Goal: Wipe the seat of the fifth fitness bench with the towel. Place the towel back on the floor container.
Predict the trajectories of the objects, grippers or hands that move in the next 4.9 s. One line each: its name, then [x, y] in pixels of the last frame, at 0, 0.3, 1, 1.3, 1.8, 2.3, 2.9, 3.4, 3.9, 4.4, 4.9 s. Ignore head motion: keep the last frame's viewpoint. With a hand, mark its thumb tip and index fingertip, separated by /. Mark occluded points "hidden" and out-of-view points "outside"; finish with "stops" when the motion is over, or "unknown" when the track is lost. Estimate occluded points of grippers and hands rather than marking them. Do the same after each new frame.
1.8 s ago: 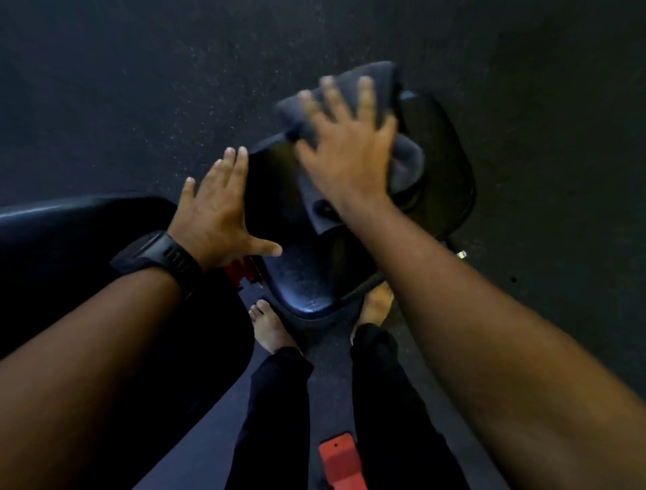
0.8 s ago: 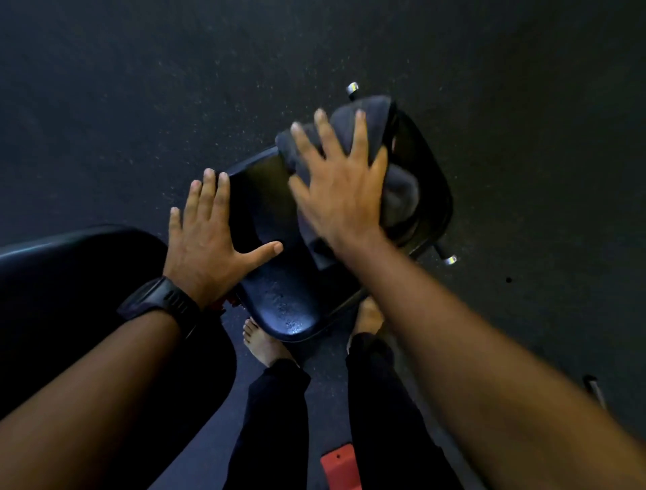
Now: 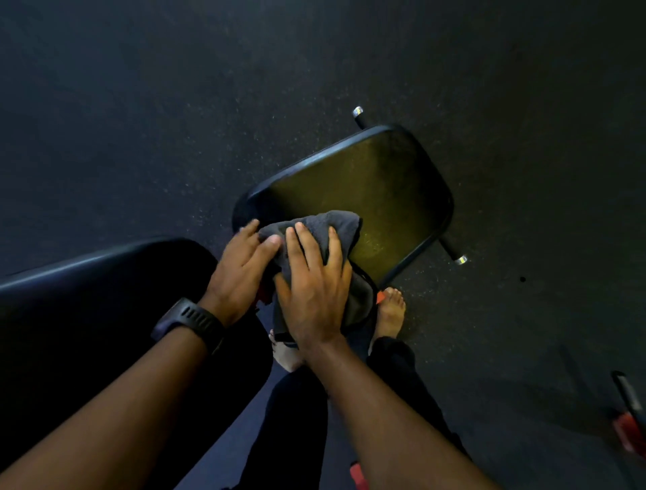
gray towel: [315, 271] [342, 201] hidden hidden hidden hidden hidden hidden hidden hidden hidden
left hand: [278, 236]/[283, 226] [319, 141]/[338, 130] unknown
right hand: [279, 269]/[294, 230] [326, 193]/[371, 117] unknown

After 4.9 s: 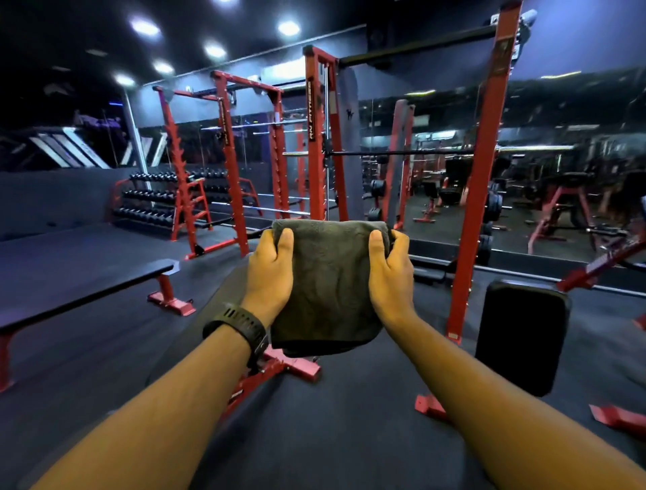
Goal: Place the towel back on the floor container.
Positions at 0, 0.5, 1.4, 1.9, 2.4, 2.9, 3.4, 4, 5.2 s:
gray towel: [329, 287] [339, 209] [303, 184] [274, 184] [244, 180] [219, 177] [194, 182] [167, 192] [166, 256]
left hand: [285, 226]/[294, 231] [318, 179]/[321, 183] [291, 171]/[291, 174] [263, 172]/[262, 176] [235, 168]/[234, 172] [210, 168]/[212, 172] [184, 174]/[185, 178] [157, 185]/[157, 188] [157, 256]/[157, 258]
right hand: [376, 229]/[380, 229] [363, 180]/[365, 183] [313, 169]/[312, 170] [280, 171]/[278, 173] [250, 169]/[248, 170] [223, 167]/[222, 169] [198, 173]/[197, 175] [171, 184]/[171, 186] [168, 252]/[169, 254]

